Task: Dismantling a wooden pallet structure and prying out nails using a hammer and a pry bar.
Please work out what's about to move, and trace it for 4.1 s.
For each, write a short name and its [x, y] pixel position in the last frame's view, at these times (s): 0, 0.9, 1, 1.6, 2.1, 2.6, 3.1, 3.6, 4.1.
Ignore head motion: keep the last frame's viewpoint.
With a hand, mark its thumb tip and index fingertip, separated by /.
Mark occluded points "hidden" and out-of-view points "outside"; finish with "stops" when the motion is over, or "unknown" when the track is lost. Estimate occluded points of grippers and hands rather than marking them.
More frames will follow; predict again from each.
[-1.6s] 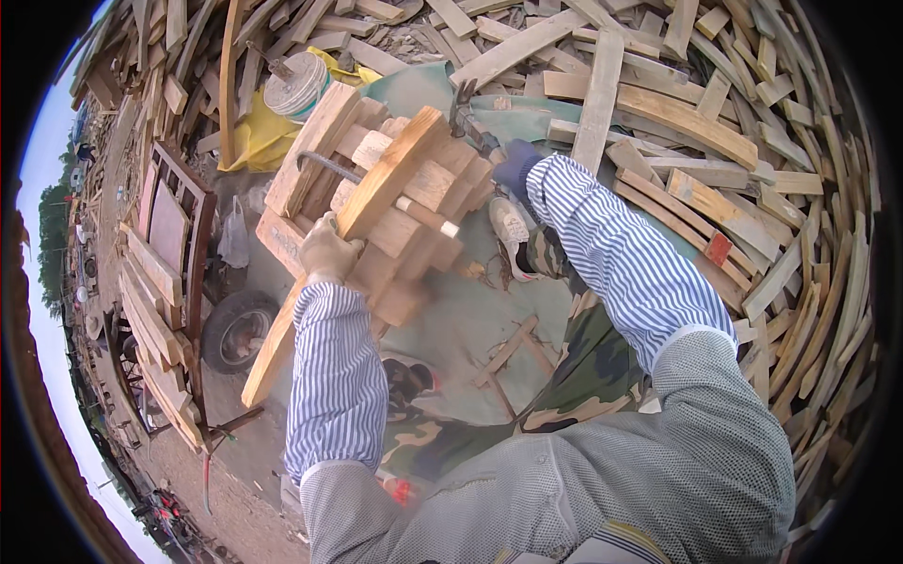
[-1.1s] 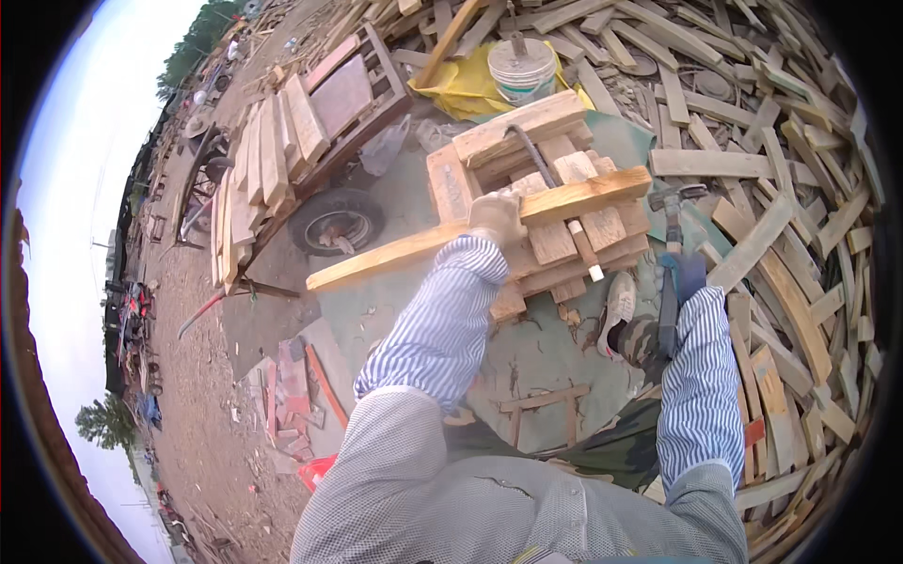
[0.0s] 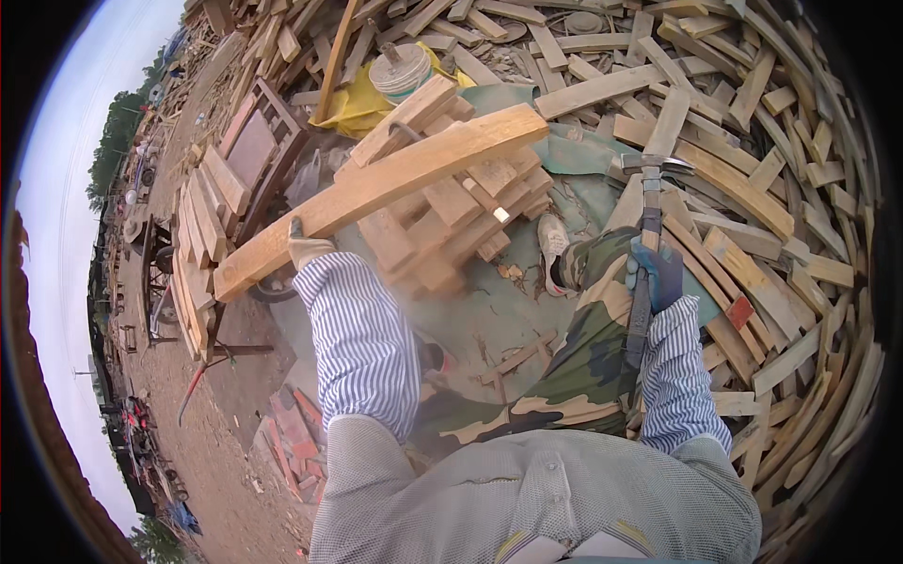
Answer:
yellowish wooden plank: [364, 190] [418, 195] [417, 199] [428, 193] [426, 195] [436, 190] [418, 189] [397, 183] [396, 190]
claw hammer: [649, 240] [645, 236] [644, 236] [557, 161] [555, 168] [563, 182] [545, 171] [594, 157] [589, 154]
left hand: [293, 214]/[305, 214] [381, 232]/[380, 206] [377, 237]/[377, 210] [409, 222]/[398, 200] [408, 221]/[397, 199] [407, 217]/[397, 195] [399, 215]/[388, 194] [393, 208]/[372, 174] [379, 223]/[373, 192]
right hand: [638, 245]/[635, 243] [635, 252]/[630, 253] [634, 252]/[629, 252] [562, 162]/[572, 165] [559, 177]/[573, 177] [562, 173]/[569, 173] [541, 172]/[546, 177] [576, 156]/[574, 163] [573, 161]/[572, 168]

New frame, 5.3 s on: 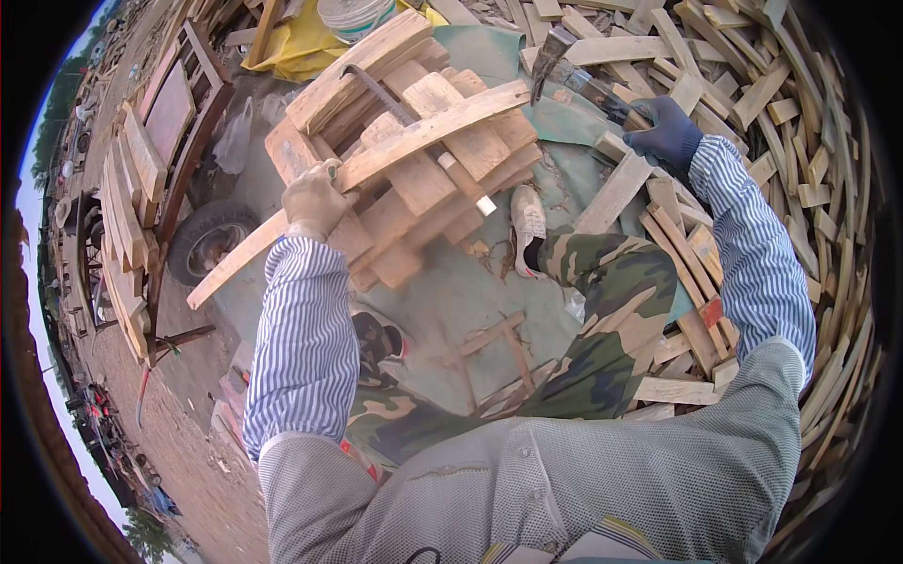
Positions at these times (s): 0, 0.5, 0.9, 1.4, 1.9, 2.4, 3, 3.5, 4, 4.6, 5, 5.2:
yellowish wooden plank: [360, 166] [366, 178] [374, 174] [353, 159] [357, 155] [359, 157] [359, 160] [359, 159] [357, 159] [355, 159] [342, 165] [335, 175]
claw hammer: [610, 103] [612, 130] [570, 211] [600, 227] [591, 148] [521, 93] [621, 106] [601, 70] [593, 61] [453, 91] [440, 168] [526, 247]
right hand: [626, 137]/[630, 135] [627, 167]/[632, 167] [556, 227]/[554, 227] [601, 259]/[593, 228] [600, 149]/[571, 131] [496, 97]/[495, 103] [637, 71]/[618, 77] [615, 30]/[600, 37] [613, 15]/[599, 26] [457, 89]/[465, 87] [421, 216]/[426, 213] [511, 215]/[503, 227]

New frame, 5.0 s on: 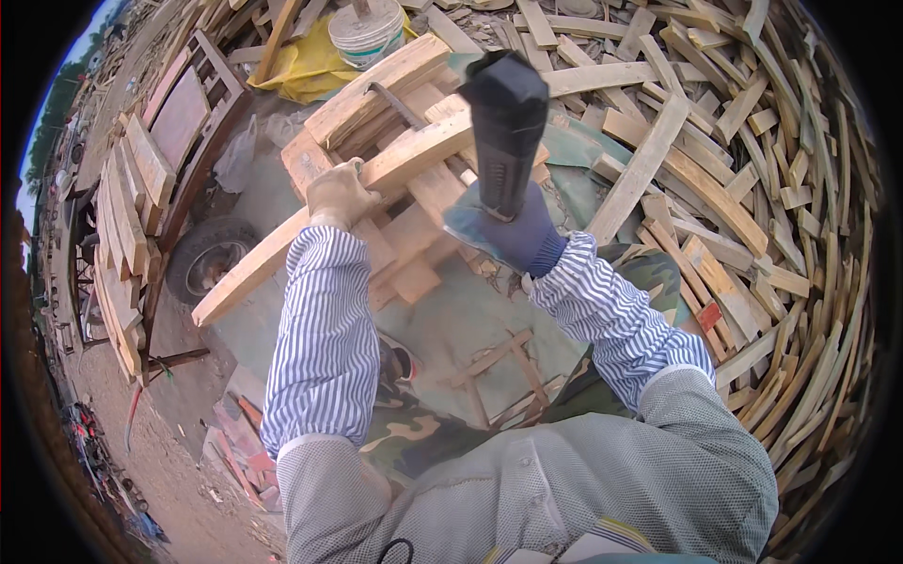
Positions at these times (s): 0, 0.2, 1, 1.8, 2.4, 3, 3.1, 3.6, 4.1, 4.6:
yellowish wooden plank: [370, 175] [355, 192] [137, 168] [251, 471] [147, 291] [169, 155] [194, 135] hidden hidden hidden
claw hammer: [504, 169] [574, 243] [493, 129] [482, 144] stops
gray weathered plank: [638, 172] [638, 172] [638, 172] [638, 172] [638, 172] [638, 172] [638, 172] [638, 172] [638, 172] [678, 170]
left hand: [381, 189]/[366, 170] [389, 191]/[372, 167] [172, 199]/[149, 198] [171, 317]/[177, 289] [213, 277]/[222, 247] [291, 281]/[302, 256] [297, 265]/[309, 241] [300, 269]/[305, 250] [321, 282]/[320, 265] [347, 302]/[343, 288]
right hand: [468, 218]/[472, 217] [552, 219]/[542, 231] [501, 107]/[494, 111] [538, 403]/[523, 375] [382, 244]/[381, 243] [208, 153]/[225, 152] [213, 135]/[234, 129] [699, 230]/[698, 220] [592, 273]/[609, 270] [603, 223]/[612, 226]

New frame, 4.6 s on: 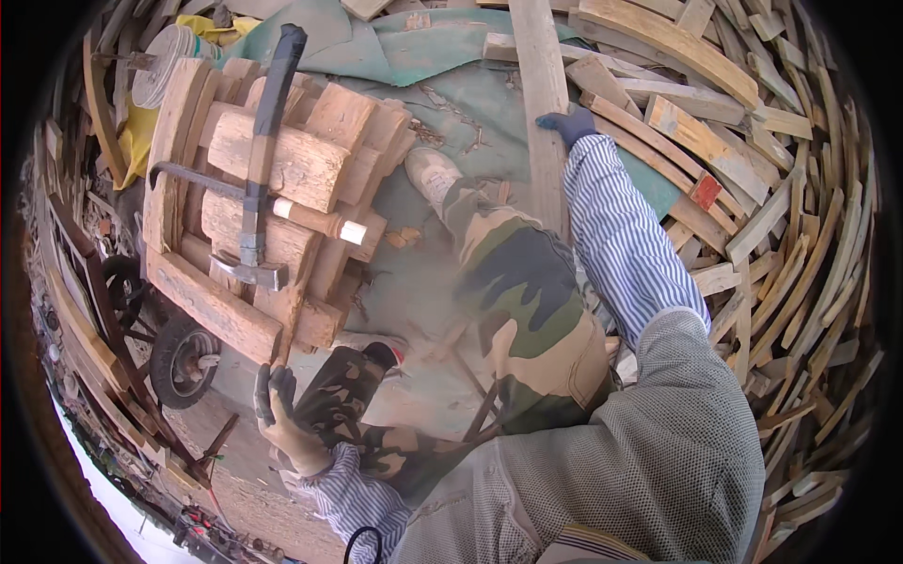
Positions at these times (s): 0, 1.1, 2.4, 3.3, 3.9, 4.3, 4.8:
claw hammer: [261, 162] [261, 162] [402, 358] [289, 281] [273, 282] [266, 281] [288, 270]
gray weathered plank: [546, 120] [159, 387] [214, 406] [221, 419] stops
left hand: [269, 390]/[265, 369] [224, 360]/[193, 350] [273, 288]/[229, 259] [280, 296]/[250, 271] [262, 295]/[247, 280] [251, 290]/[244, 274] [254, 292]/[243, 274]
right hand: [538, 118]/[554, 114] [299, 226]/[248, 217] [424, 354]/[437, 331] [303, 290]/[325, 284] [311, 293]/[336, 275] [286, 291]/[306, 262] [305, 290]/[332, 254]

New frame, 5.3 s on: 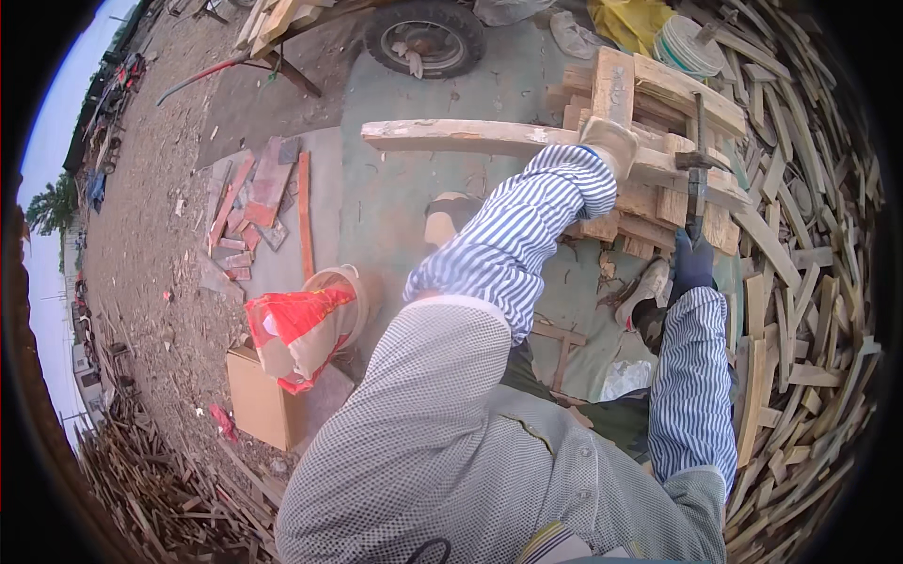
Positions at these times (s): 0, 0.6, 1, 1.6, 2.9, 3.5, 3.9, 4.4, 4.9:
claw hammer: [694, 219] [737, 186] [706, 199] [727, 191] [715, 371] [709, 348] [685, 278] [653, 205] [730, 162]
gray weathered plank: [593, 148] [565, 137] [562, 147] [572, 153] [652, 149] [626, 160] [661, 170] [666, 161] [657, 159]
left hand: [622, 156]/[623, 149] [548, 143]/[526, 111] [551, 149]/[529, 119] [546, 154]/[523, 131] [665, 164]/[659, 136] [565, 158]/[547, 132] [582, 184]/[565, 168] stops
right hand: [677, 229]/[674, 233] [723, 205]/[728, 206] [705, 240]/[716, 242] [764, 229]/[771, 225] [672, 402]/[670, 401] [664, 391]/[670, 387] [660, 291]/[664, 287] [641, 217]/[643, 222] [687, 184]/[686, 187]

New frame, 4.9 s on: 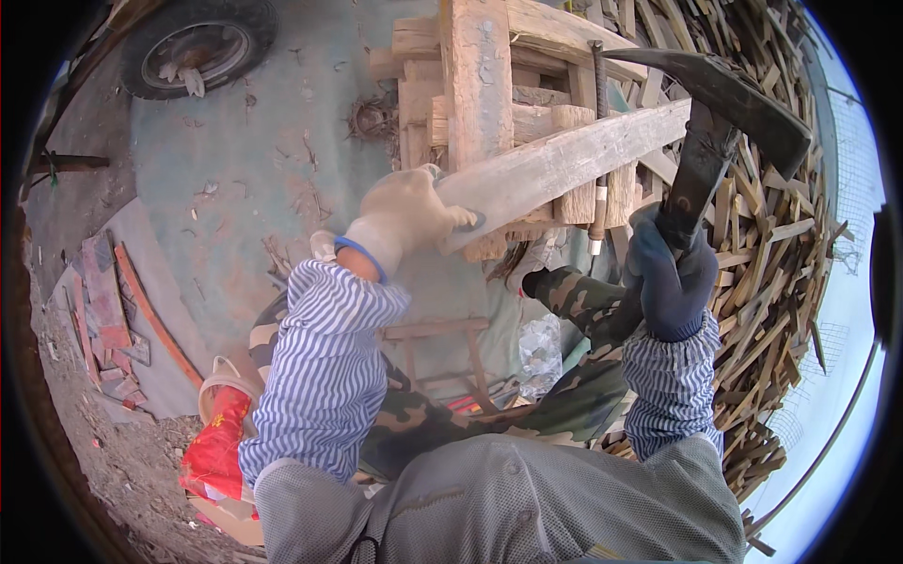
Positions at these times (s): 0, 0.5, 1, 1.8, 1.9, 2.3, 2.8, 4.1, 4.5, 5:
claw hammer: [689, 204] [656, 205] [613, 241] [589, 267] [628, 292] [608, 325] [590, 312] [565, 237] [545, 212] [566, 223]
gray weathered plank: [564, 159] [555, 169] [588, 172] [610, 182] [608, 186] [611, 191] [602, 184] [594, 157] [592, 154] [609, 158]
left hand: [470, 220]/[425, 180] [476, 223]/[431, 188] [490, 197]/[496, 147] [476, 194]/[489, 159] [481, 198]/[499, 162] [476, 203]/[506, 177] [467, 194]/[496, 167] [473, 175]/[459, 123] [469, 173]/[460, 122] [481, 178]/[480, 129]
right hand: [628, 232]/[622, 227] [619, 233]/[611, 231] [599, 270]/[596, 265] [571, 275]/[571, 271] [610, 306]/[596, 298] [617, 301]/[594, 287] [594, 290]/[566, 287] [533, 248]/[532, 257] [513, 218]/[511, 227] [528, 237]/[535, 228]

